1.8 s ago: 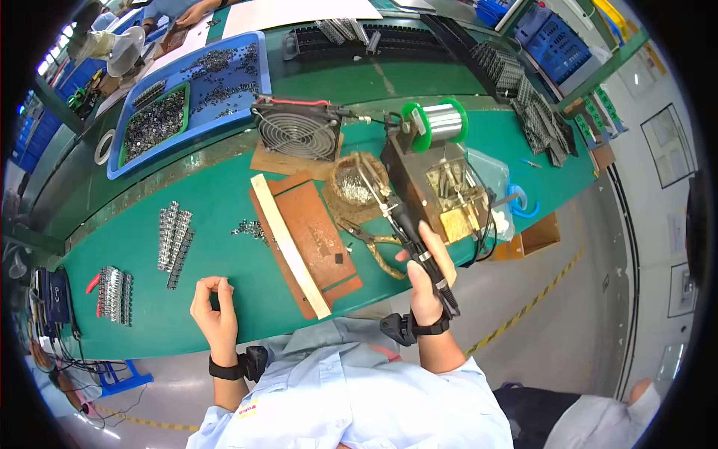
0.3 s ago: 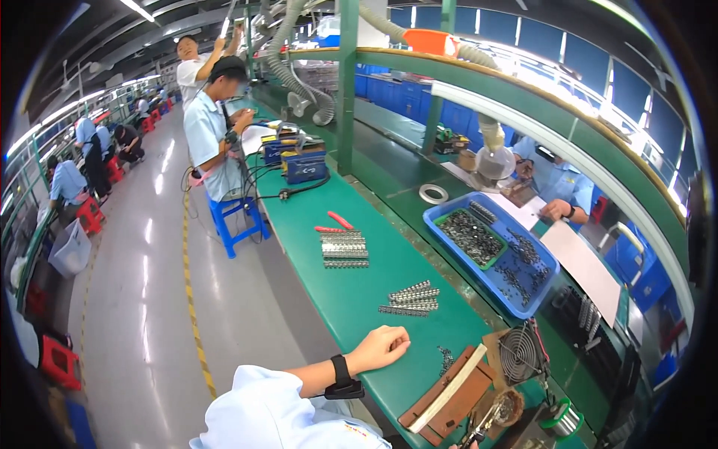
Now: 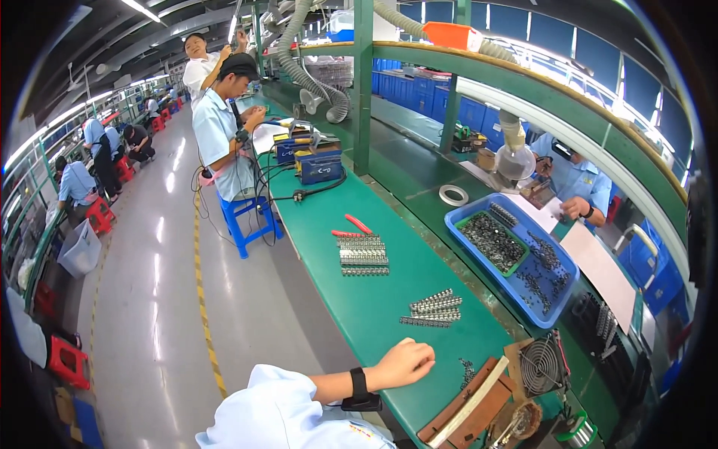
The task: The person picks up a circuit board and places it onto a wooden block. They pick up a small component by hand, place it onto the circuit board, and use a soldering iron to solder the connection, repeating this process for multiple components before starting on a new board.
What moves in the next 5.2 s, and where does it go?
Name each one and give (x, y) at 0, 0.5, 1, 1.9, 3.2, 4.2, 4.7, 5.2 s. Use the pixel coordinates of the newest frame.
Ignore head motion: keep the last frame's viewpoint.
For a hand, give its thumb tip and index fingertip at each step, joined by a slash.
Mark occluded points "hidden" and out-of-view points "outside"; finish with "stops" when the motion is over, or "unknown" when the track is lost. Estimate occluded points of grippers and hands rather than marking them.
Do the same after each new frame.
black soldering iron: (497, 445) outside outside outside (460, 434) (470, 440) (464, 431) (464, 432)
narrow circuit board strip: (425, 322) (425, 322) (431, 331) (432, 381) (441, 418) (449, 411) stops
left hand: (431, 364)/(428, 364) (399, 321)/(401, 310) (403, 342)/(402, 338) (417, 394)/(423, 379) (428, 427)/(429, 417) (443, 413)/(442, 409) (442, 412)/(440, 408) (442, 415)/(467, 402)
right hand: outside outside outside outside (422, 439)/(448, 441) (436, 448)/(458, 443) (425, 438)/(444, 434) (431, 436)/(446, 435)

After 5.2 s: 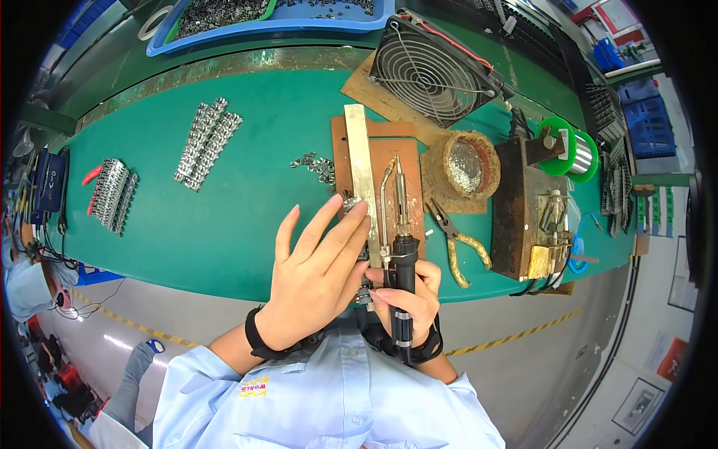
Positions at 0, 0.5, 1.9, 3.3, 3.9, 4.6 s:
black soldering iron: (404, 253) (436, 264) (450, 251) (445, 246) (446, 250) (457, 283)
small metal component: hidden hidden hidden hidden (306, 211) (337, 188)
left hand: (352, 262)/(364, 220) (328, 271)/(329, 226) (320, 171)/(319, 156) (330, 127)/(328, 115) (289, 219)/(297, 210) (324, 187)/(331, 185)
right hand: (371, 287)/(383, 288) (398, 300)/(424, 293) (421, 292)/(440, 278) (420, 284)/(435, 273) (422, 297)/(437, 272) (455, 335)/(472, 282)

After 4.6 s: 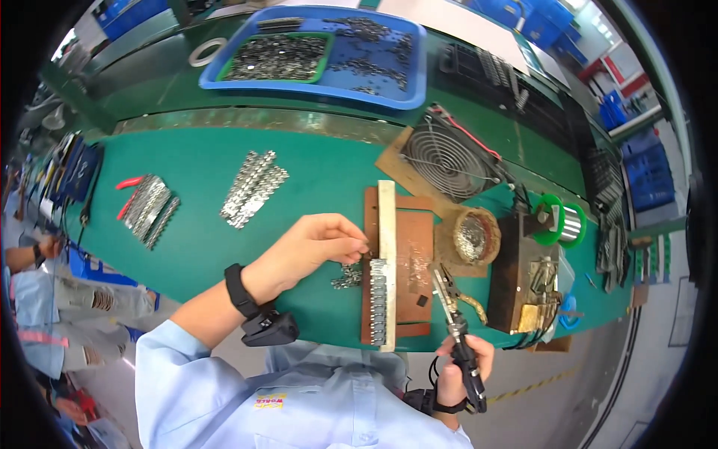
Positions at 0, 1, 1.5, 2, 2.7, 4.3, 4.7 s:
black soldering iron: (458, 332) (430, 322) (427, 321) (427, 319) (429, 320) (418, 329) (415, 329)
small metal component: (368, 247) (370, 267) (371, 267) (371, 264) (372, 264) (372, 266) hidden
left hand: (358, 245)/(363, 244) (363, 270)/(361, 266) (363, 268)/(361, 266) stops
right hand: (453, 373)/(470, 332) (419, 359)/(442, 336) (417, 355)/(439, 333) (415, 352)/(437, 329) (416, 350)/(438, 330) (409, 360)/(432, 339) (406, 359)/(427, 337)

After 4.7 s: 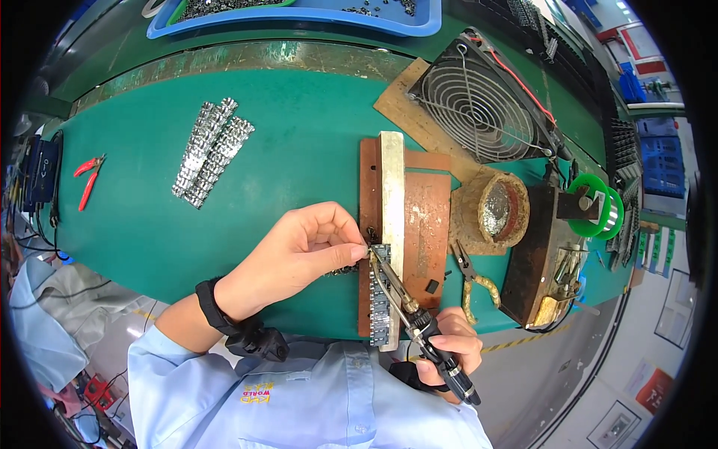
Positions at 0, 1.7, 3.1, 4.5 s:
black soldering iron: (421, 326) (423, 326) (455, 312) (450, 309)
right hand: (409, 359)/(435, 339) (415, 368)/(440, 341) (441, 358)/(463, 324) (434, 356)/(460, 328)

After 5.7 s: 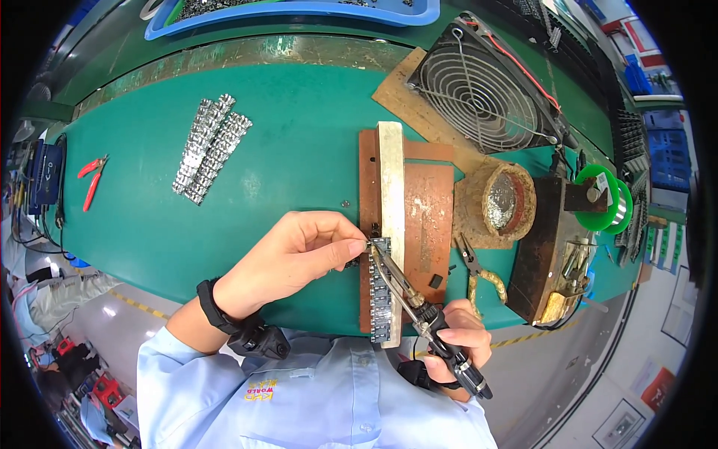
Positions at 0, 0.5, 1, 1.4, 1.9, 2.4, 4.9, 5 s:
black soldering iron: (427, 319) (427, 320) (426, 323) (467, 324) (478, 309) (467, 303) (459, 301) (459, 301)
small metal component: (346, 203) (346, 203) (346, 203) (346, 203) (346, 203) (344, 203) (364, 256) (364, 256)
left hand: (364, 246)/(363, 255) (365, 246)/(360, 255) (364, 246)/(361, 255) (363, 249)/(361, 255) (323, 201)/(323, 205) (334, 206)/(337, 196) (355, 259)/(348, 250) (355, 259)/(348, 250)
right hand: (417, 354)/(444, 333) (415, 359)/(442, 334) (414, 361)/(441, 337) (434, 361)/(466, 335) (452, 339)/(488, 313) (440, 339)/(474, 311) (431, 330)/(464, 313) (431, 331)/(463, 314)

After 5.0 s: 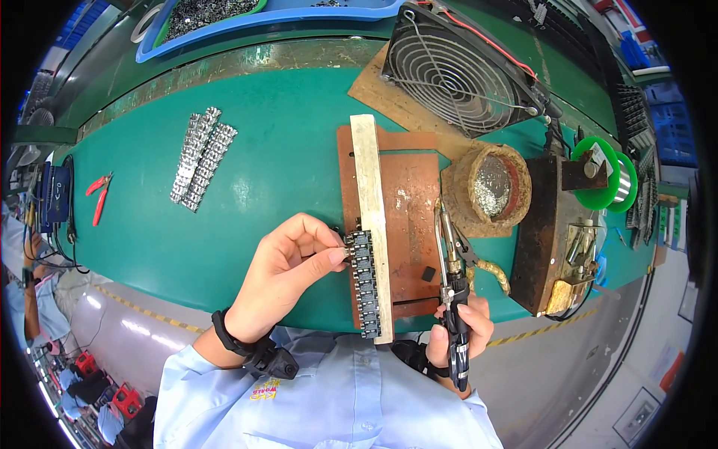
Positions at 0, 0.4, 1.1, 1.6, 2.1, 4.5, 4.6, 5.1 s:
black soldering iron: (455, 294) (438, 291) (407, 286) (444, 298) (421, 325) (413, 327) (427, 324) (458, 298)

